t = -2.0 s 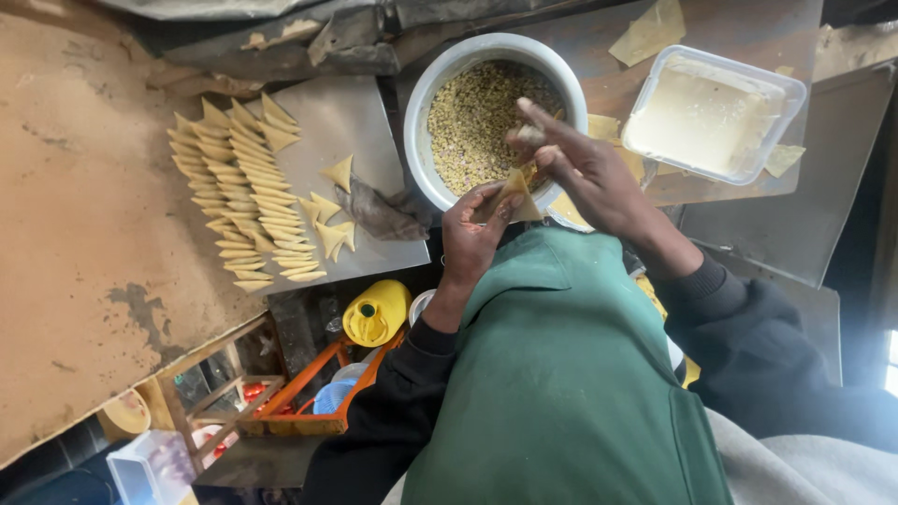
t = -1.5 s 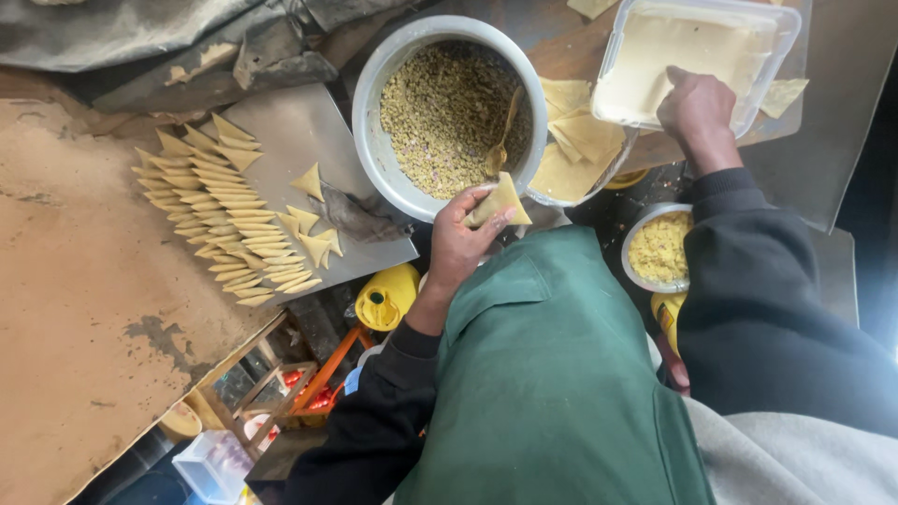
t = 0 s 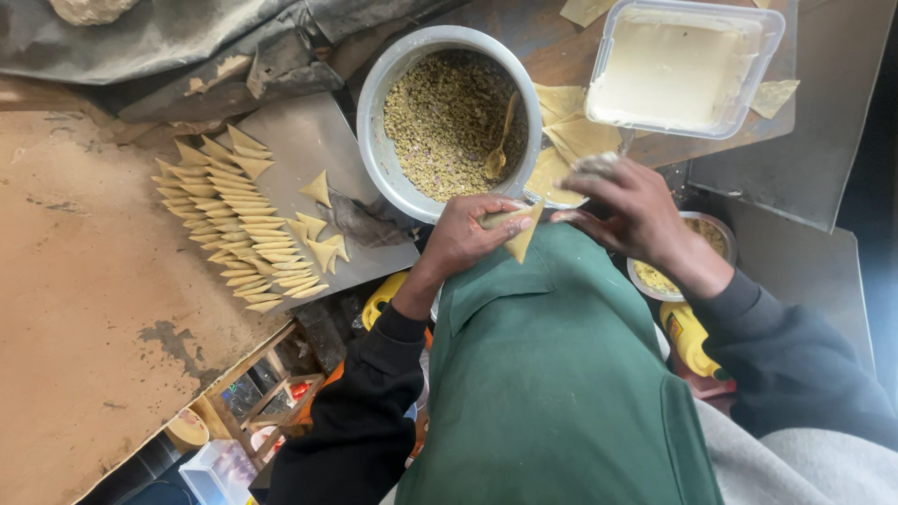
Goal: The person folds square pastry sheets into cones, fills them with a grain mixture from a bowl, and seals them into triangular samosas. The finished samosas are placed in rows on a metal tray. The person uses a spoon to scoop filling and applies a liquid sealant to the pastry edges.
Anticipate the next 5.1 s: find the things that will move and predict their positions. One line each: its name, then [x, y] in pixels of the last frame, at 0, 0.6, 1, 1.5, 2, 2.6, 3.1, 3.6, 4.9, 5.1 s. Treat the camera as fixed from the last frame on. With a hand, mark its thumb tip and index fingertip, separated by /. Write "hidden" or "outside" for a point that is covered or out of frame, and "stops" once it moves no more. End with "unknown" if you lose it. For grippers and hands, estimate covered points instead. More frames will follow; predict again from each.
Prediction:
triangular samosa: [519, 229] [499, 231] [447, 273] [356, 332] [314, 281] [241, 150] hidden hidden hidden hidden
triangular samosa: [317, 188] [317, 188] [317, 188] [317, 188] [317, 188] [292, 165] [250, 151] [262, 151] hidden hidden
triangular samosa: [312, 224] [312, 224] [312, 224] [312, 224] [312, 224] [312, 224] [312, 224] [313, 199] [261, 160] [258, 159]
triangular samosa: [297, 229] [297, 229] [297, 229] [297, 229] [297, 229] [297, 229] [297, 229] [300, 206] [234, 158] [231, 165]
grey-brown cloth: [368, 222] [368, 222] [368, 222] [368, 222] [332, 218] [338, 203] stops
left hand: [524, 226]/[524, 214] [510, 240]/[505, 223] [460, 285]/[442, 255] [346, 327]/[346, 310] [306, 288]/[307, 270] [249, 159]/[233, 149] [257, 219]/[254, 214] [292, 205]/[296, 208] [255, 179]/[244, 165] [253, 173]/[239, 160]
right hand: [562, 223]/[561, 192] [533, 237]/[519, 215] [483, 251]/[469, 236] [353, 316]/[354, 305] [306, 224]/[296, 210] [271, 175]/[260, 159] [241, 154]/[232, 141] [303, 213]/[297, 194] [256, 157]/[242, 143] [257, 153]/[245, 143]

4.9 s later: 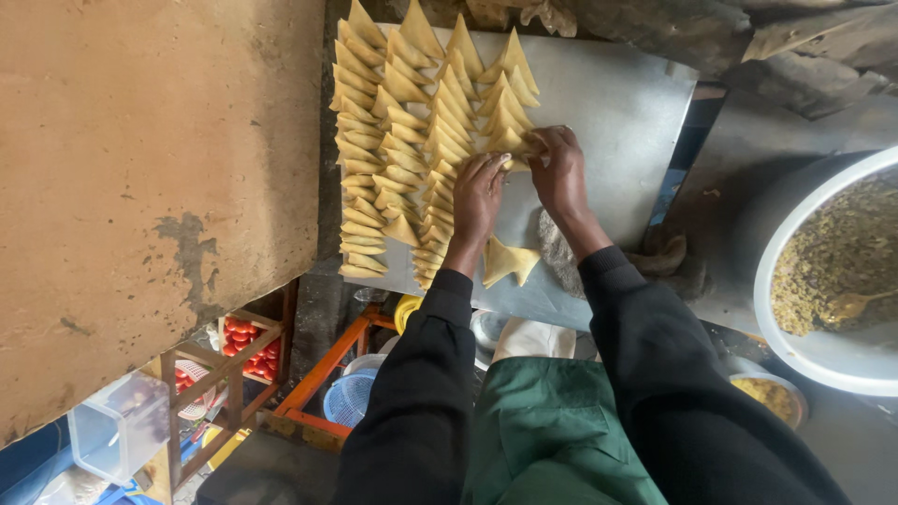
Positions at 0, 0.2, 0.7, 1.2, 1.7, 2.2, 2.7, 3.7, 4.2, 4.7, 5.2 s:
triangular samosa: [516, 154] [514, 150] [493, 170] hidden hidden hidden hidden hidden hidden hidden hidden
triangular samosa: [498, 260] [498, 260] [488, 263] [493, 174] [495, 184] hidden hidden hidden hidden hidden hidden
triangular samosa: hidden hidden hidden [483, 270] [494, 218] [499, 187] hidden hidden hidden hidden hidden
triangular samosa: [525, 262] [525, 262] [525, 262] [525, 262] [510, 275] [499, 202] [462, 170] stops
samosa pastry: hidden hidden hidden hidden hidden hidden hidden [894, 408] [816, 418] [689, 442] [667, 366]
gold spoon: [864, 302] [864, 302] [864, 302] [864, 302] [864, 302] [864, 302] [864, 302] [864, 302] [864, 302] [788, 287] [733, 288]
left hand: [498, 174]/[502, 152] [500, 166]/[501, 141] [472, 270]/[469, 259] [492, 274]/[474, 264] [487, 225]/[479, 205] [481, 206]/[486, 186] [521, 323]/[522, 330] [869, 403]/[879, 402] [772, 432]/[781, 408] [742, 442]/[719, 431] [698, 376]/[668, 353]
right hand: [528, 153]/[529, 128] [530, 149]/[531, 129] [497, 281]/[499, 255] [496, 186]/[497, 164] [516, 287]/[505, 260] [507, 223]/[503, 208] [676, 384]/[672, 370] outside [827, 467]/[830, 451] [792, 295]/[797, 291] [748, 297]/[731, 298]

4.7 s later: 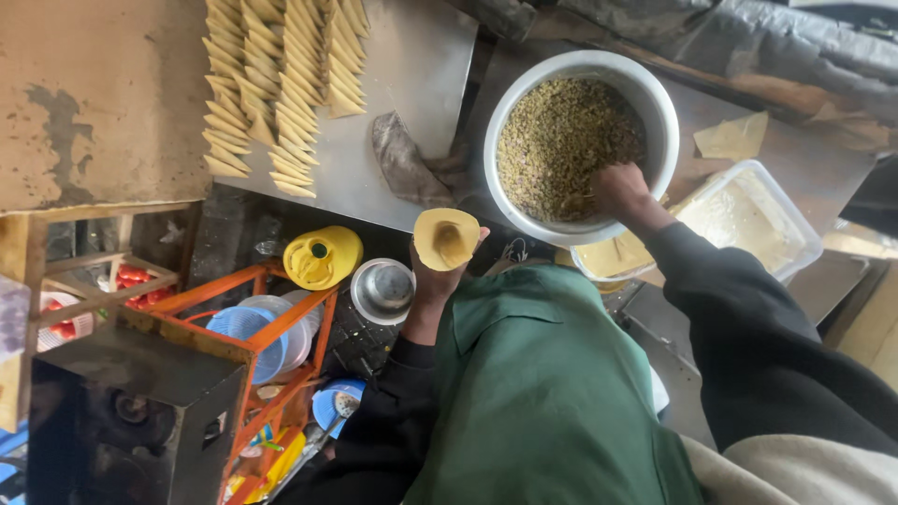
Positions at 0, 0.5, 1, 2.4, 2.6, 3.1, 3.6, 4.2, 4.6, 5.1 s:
samosa pastry: [446, 238] [458, 208] [557, 160] [548, 119] [521, 141] [582, 161] [635, 181] [648, 175] [672, 193] [620, 237]
gold spoon: [596, 189] [548, 184] [595, 172] hidden hidden hidden [624, 183] stops
left hand: [486, 238]/[471, 231] [482, 217]/[459, 197] [578, 186]/[572, 160] [554, 157]/[552, 104] [539, 159]/[542, 141] [569, 160]/[584, 150] [647, 195]/[656, 165] [662, 181]/[663, 163] [672, 199]/[684, 184] [617, 246]/[634, 221]
right hand: [597, 193]/[604, 193] [556, 188]/[547, 193] [621, 204]/[614, 181] [543, 157]/[535, 131] [520, 157]/[515, 138] [613, 204]/[621, 178] [663, 200]/[674, 182] [763, 204]/[778, 184] [701, 249]/[706, 200] [664, 279]/[664, 235]

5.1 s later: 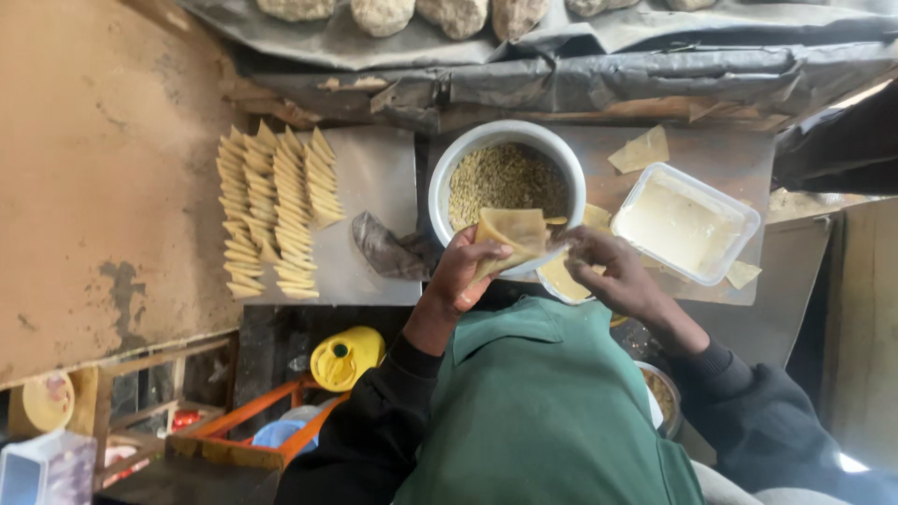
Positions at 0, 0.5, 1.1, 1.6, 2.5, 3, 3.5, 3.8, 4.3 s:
samosa pastry: [509, 238] [495, 241] [505, 255] [504, 256] [526, 266] [442, 283] [398, 305] [377, 279] [337, 281]
grey-brown cloth: [387, 248] [387, 248] [387, 248] [387, 248] [387, 248] [387, 248] [387, 248] [414, 237] [392, 208]
left hand: [507, 245]/[517, 222] [504, 250]/[512, 224] [518, 263]/[526, 245] [506, 265]/[517, 247] [525, 266]/[536, 256] [419, 287]/[427, 272] [355, 294]/[363, 285] [369, 275]/[351, 260] [383, 265]/[351, 249]
right hand: [561, 264]/[542, 226] [550, 250]/[532, 201] [551, 246]/[522, 203] [508, 240]/[511, 189] [519, 231]/[511, 183] [443, 276]/[438, 252] [391, 277]/[388, 263] [409, 261]/[399, 254] [544, 293]/[543, 283]

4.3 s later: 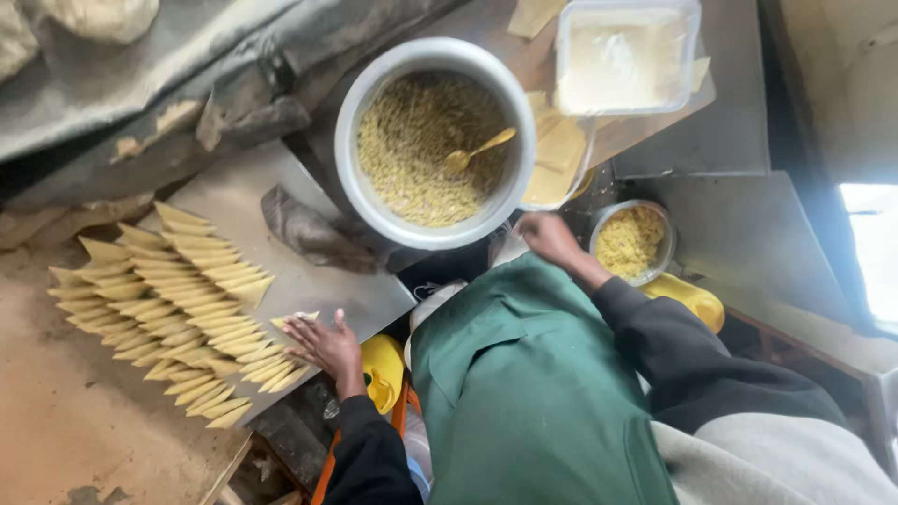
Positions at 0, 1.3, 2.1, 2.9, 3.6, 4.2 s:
samosa pastry: [297, 327] [279, 310] stops
samosa pastry: hidden [549, 199] [378, 345] [413, 214] [340, 200] [409, 202]
gold spoon: [477, 150] [477, 150] [441, 145] [444, 175] [461, 161] hidden
left hand: [340, 301]/[294, 305] [546, 225]/[550, 203] [402, 309]/[364, 320] [440, 217]/[408, 201] [390, 191]/[357, 169] [428, 201]/[390, 166]
right hand: [518, 233]/[511, 223] [566, 201]/[566, 188] [459, 145]/[453, 142] [484, 197]/[451, 189] [472, 186]/[449, 192] [421, 245]/[405, 236]

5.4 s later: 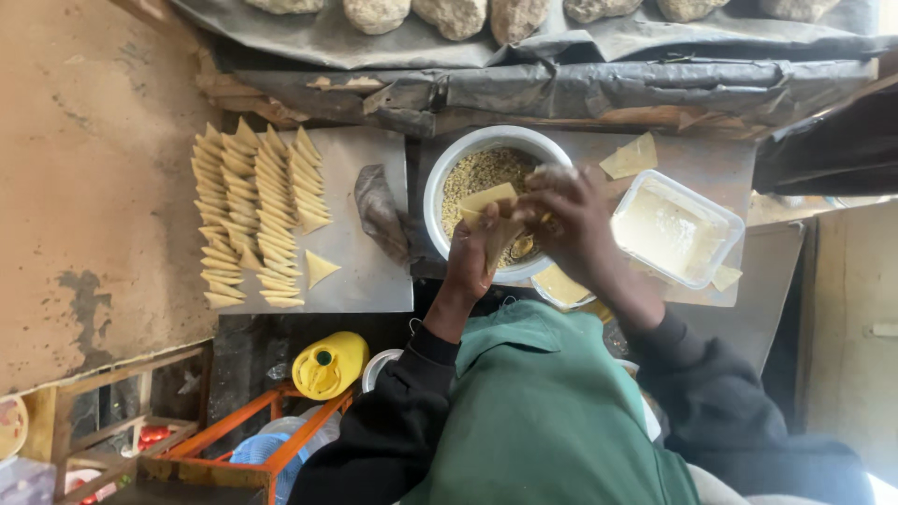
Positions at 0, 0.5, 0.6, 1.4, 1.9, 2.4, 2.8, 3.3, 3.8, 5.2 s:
samosa pastry: [490, 210] [537, 202] [547, 202] [592, 214] [563, 240] [505, 247] [504, 246] [498, 261] [502, 258] [398, 353]
left hand: [492, 211]/[509, 206] [555, 204]/[555, 182] [563, 206]/[559, 184] [596, 216]/[604, 201] [559, 248]/[584, 224] [503, 262]/[506, 239] [503, 264]/[508, 239] [500, 279]/[497, 235] [498, 262]/[507, 240] [413, 357]/[411, 339]
right hand: [516, 217]/[515, 194] [563, 213]/[568, 207] [576, 217]/[580, 206] [638, 239]/[620, 209] [597, 277]/[574, 247] [544, 261]/[515, 230] [533, 285]/[499, 237] [519, 255]/[504, 208] [516, 258]/[519, 203] [421, 339]/[409, 310]

